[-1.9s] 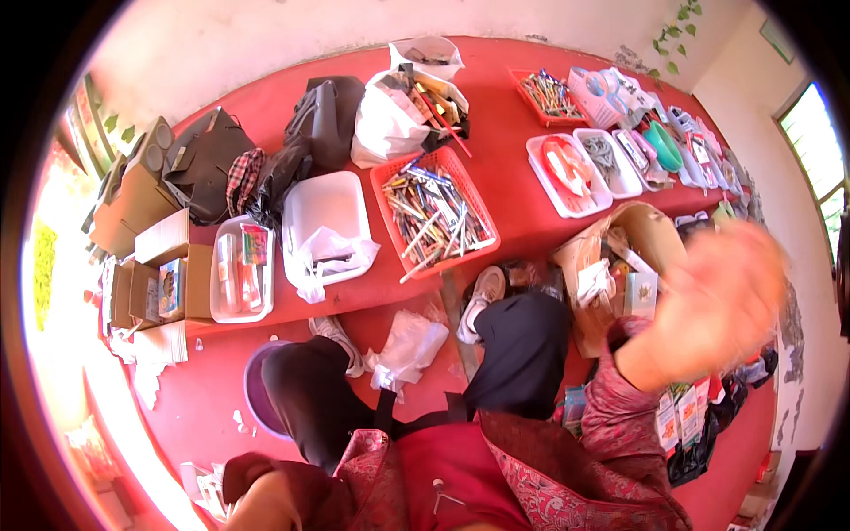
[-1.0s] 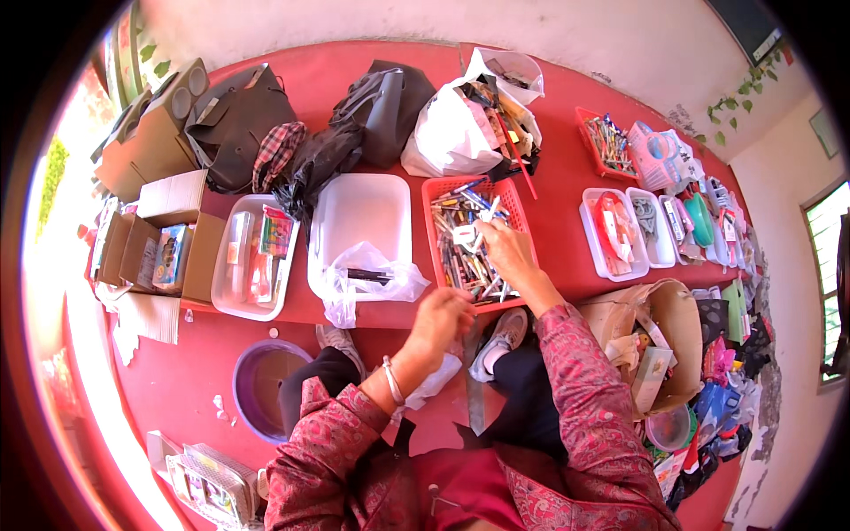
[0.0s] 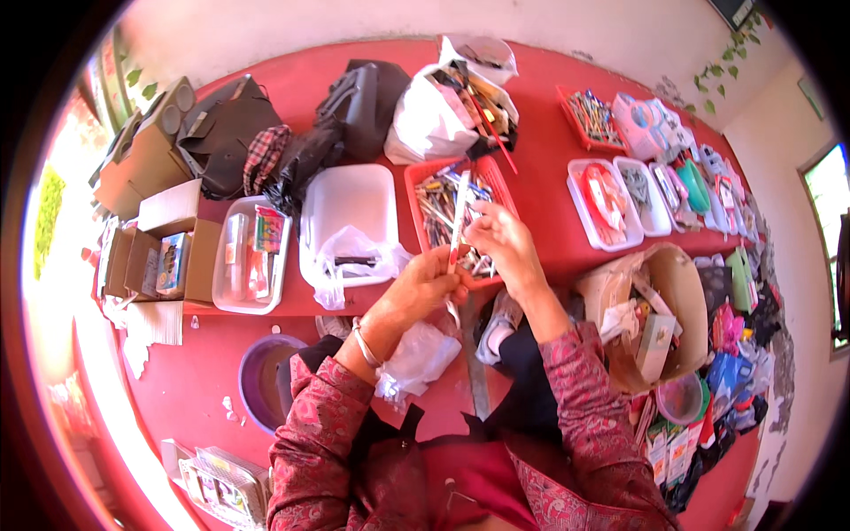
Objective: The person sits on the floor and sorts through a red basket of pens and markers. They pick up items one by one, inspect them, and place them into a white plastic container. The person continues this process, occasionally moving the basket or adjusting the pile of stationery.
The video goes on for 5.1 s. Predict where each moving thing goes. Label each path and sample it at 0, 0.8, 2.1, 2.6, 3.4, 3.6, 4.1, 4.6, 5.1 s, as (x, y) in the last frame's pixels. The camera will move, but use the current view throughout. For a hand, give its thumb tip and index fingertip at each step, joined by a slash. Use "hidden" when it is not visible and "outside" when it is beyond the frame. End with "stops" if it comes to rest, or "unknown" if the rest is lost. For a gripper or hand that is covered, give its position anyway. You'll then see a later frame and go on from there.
bunch of mostly white pens: (460, 219) (391, 213) (448, 259) (407, 251) (407, 255) (441, 264) (449, 259) (396, 242) (393, 239)
left hand: (460, 281)/(473, 259) (403, 243)/(414, 252) (461, 273)/(470, 279) (416, 241)/(425, 255) (419, 247)/(437, 247) (452, 261)/(475, 262) (459, 270)/(471, 278) (407, 235)/(420, 228) (402, 228)/(416, 230)
right hand: (467, 228)/(467, 215) (442, 248)/(438, 247) (448, 225)/(451, 243) (495, 232)/(504, 240) (489, 202)/(492, 217) (458, 232)/(468, 244) (434, 242)/(434, 253) (487, 239)/(486, 241) (481, 231)/(481, 230)

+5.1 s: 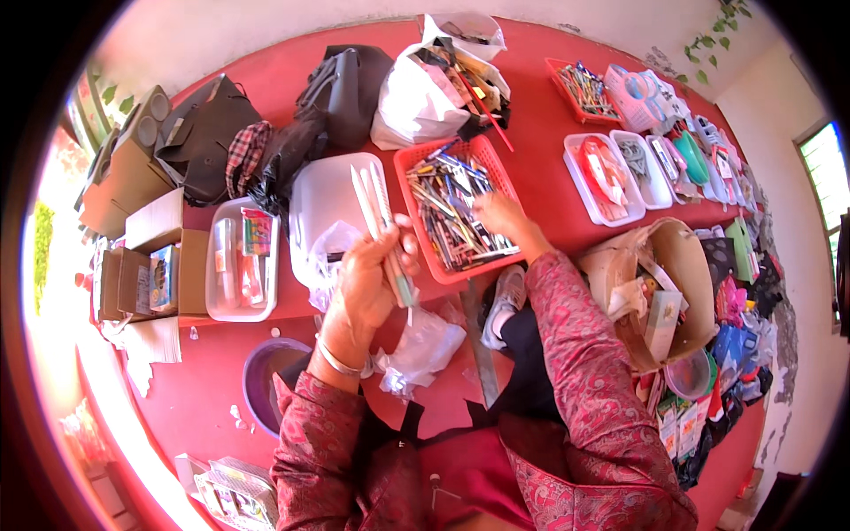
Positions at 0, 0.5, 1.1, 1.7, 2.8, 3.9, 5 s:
bunch of mostly white pens: (382, 236) (399, 256) (372, 246) (369, 246) (430, 261) (391, 272) (389, 255)
left hand: (391, 224)/(406, 224) (404, 245)/(420, 234) (388, 233)/(392, 232) (379, 231)/(384, 232) (439, 260)/(450, 258) (416, 265)/(411, 265) (414, 246)/(418, 242)
right hand: (475, 214)/(476, 213) (429, 258)/(422, 237) (507, 243)/(506, 242) (522, 227)/(519, 224) (437, 230)/(415, 238) (480, 211)/(488, 201) (482, 169)/(481, 184)

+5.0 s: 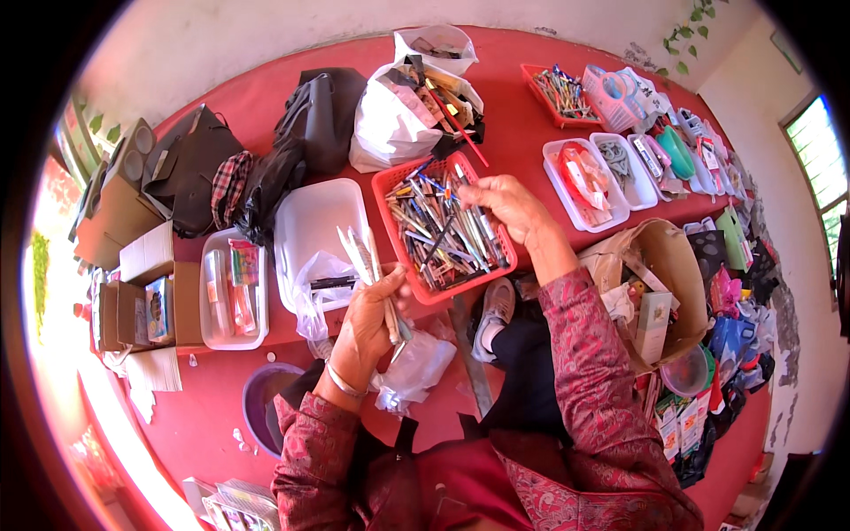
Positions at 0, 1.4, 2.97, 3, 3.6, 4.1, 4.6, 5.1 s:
bunch of mostly white pens: (375, 281) (400, 306) (401, 315) (401, 315) (415, 287) (421, 269) (459, 237) (444, 221)
left hand: (398, 272)/(402, 268) (421, 307)/(433, 312) (435, 360)/(440, 359) (435, 360)/(440, 359) (441, 318)/(463, 313) (445, 307)/(451, 313) (325, 304)/(291, 295) (294, 297)/(284, 300)
right hand: (462, 192)/(463, 206) (387, 290)/(395, 298) (386, 326)/(388, 328) (387, 324)/(389, 327) (400, 256)/(409, 274) (407, 253)/(413, 264) (455, 178)/(456, 205) (438, 171)/(442, 202)

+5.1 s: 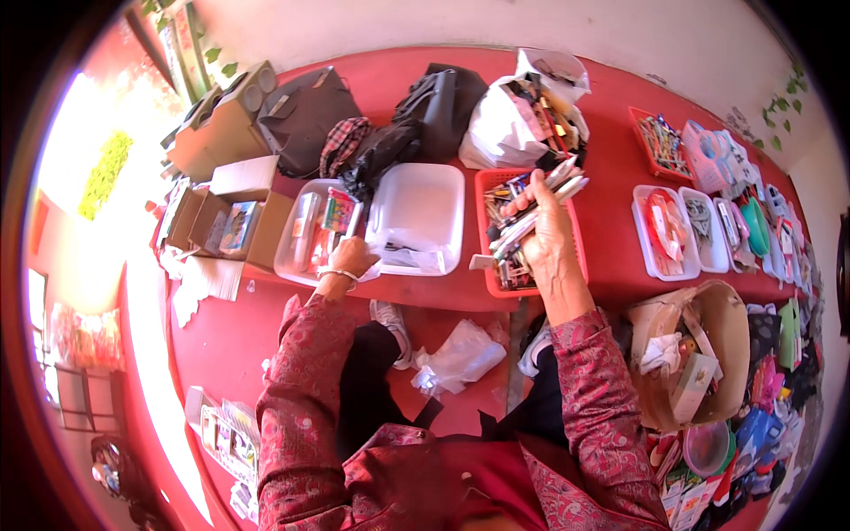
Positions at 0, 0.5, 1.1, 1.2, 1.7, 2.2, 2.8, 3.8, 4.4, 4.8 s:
bunch of mostly white pens: (534, 210) (428, 184) (387, 222) (386, 233) (406, 254) (401, 250) (403, 253) hidden hidden hidden
thin translucent plastic bag: (405, 251) (406, 258) (383, 251) (380, 252) (382, 247) (379, 243) (398, 249) (398, 243) (402, 256) (402, 256)
left hand: (374, 255)/(363, 256) (369, 238)/(368, 238) (362, 226)/(359, 234) (358, 227)/(355, 233) (353, 236)/(350, 225) (363, 226)/(362, 206) (351, 239)/(352, 223) (347, 219)/(347, 205) (407, 241)/(416, 226) (481, 359)/(481, 349)
right hand: (537, 170)/(535, 197) (430, 153)/(430, 172) (375, 223)/(383, 224) (376, 238)/(386, 238) (412, 254)/(415, 256) (403, 249)/(407, 247) (442, 232)/(444, 230) (462, 236)/(462, 233) (579, 229)/(582, 233) (525, 253)/(520, 250)

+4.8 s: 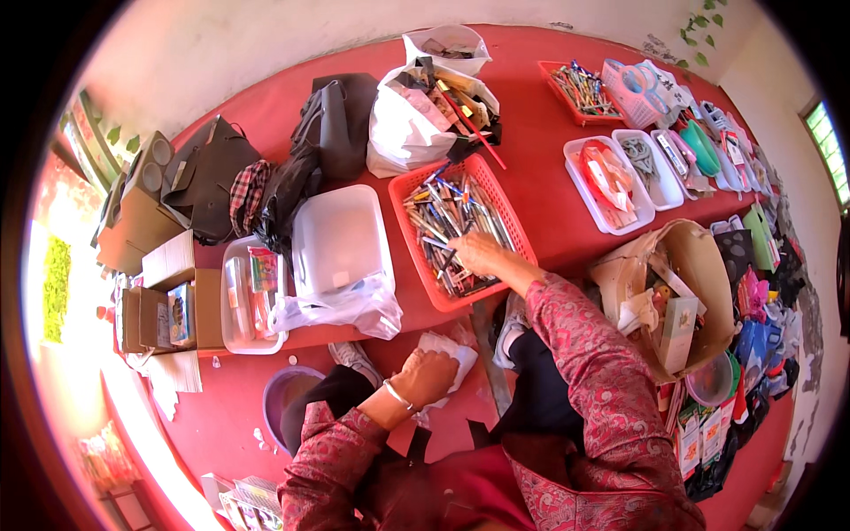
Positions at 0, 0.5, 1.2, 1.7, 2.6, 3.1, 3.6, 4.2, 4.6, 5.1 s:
black pen with white tip: hidden (501, 265) (485, 307) (395, 266) (370, 254) (376, 247) (402, 257) (386, 262) (386, 262) (393, 253)
bunch of cream and pastel pens: hidden hidden hidden hidden hidden (498, 220) (435, 257) (419, 264) (456, 227) (478, 215)
left hand: (449, 381)/(445, 370) (445, 370)/(442, 368) (459, 327)/(451, 281) (407, 287)/(425, 302) (390, 276)/(405, 287) (405, 278)/(412, 275) (437, 269)/(439, 271) (415, 261)/(427, 268) (406, 260)/(427, 263) (419, 265)/(438, 260)
right hand: (462, 254)/(456, 251) (495, 257)/(496, 250) (463, 306)/(459, 313) (511, 247)/(510, 250) (470, 245)/(484, 238) (493, 219)/(493, 232) (437, 276)/(438, 282) (434, 281)/(423, 276) (460, 231)/(460, 243) (479, 221)/(475, 223)

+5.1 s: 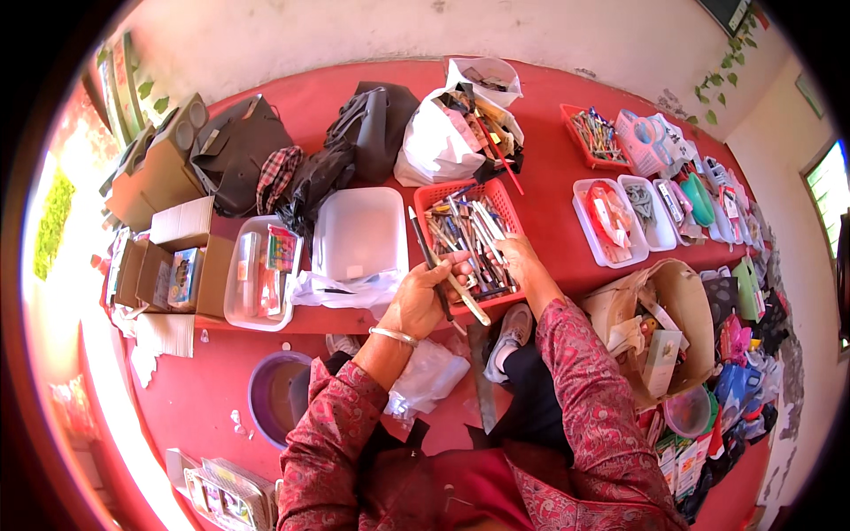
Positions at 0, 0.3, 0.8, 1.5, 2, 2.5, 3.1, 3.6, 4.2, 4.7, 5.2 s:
black pen with white tip: (424, 246) (401, 244) (399, 237) (407, 244) (415, 244) (411, 242) (414, 251) (406, 245) (389, 251) (391, 244) (388, 244)
bunch of cream and pastel pens: (491, 232) (474, 226) (438, 253) (444, 280) (448, 283) (439, 285) (438, 306) (445, 290) (449, 278) (450, 264) (445, 269)
left hand: (445, 260)/(462, 258) (435, 254)/(439, 253) (439, 251)/(437, 260) (447, 261)/(455, 266) (456, 272)/(458, 271) (449, 270)/(459, 271) (441, 277)/(454, 286) (446, 272)/(453, 273) (426, 257)/(440, 262) (427, 255)/(446, 258) (429, 256)/(447, 250)
right hand: (492, 238)/(488, 239) (485, 240)/(478, 238) (450, 281)/(446, 290) (458, 275)/(446, 292) (468, 275)/(455, 258) (477, 247)/(479, 255) (460, 292)/(453, 275) (464, 267)/(465, 266) (453, 276)/(455, 281) (455, 274)/(451, 277) (446, 285)/(445, 286)

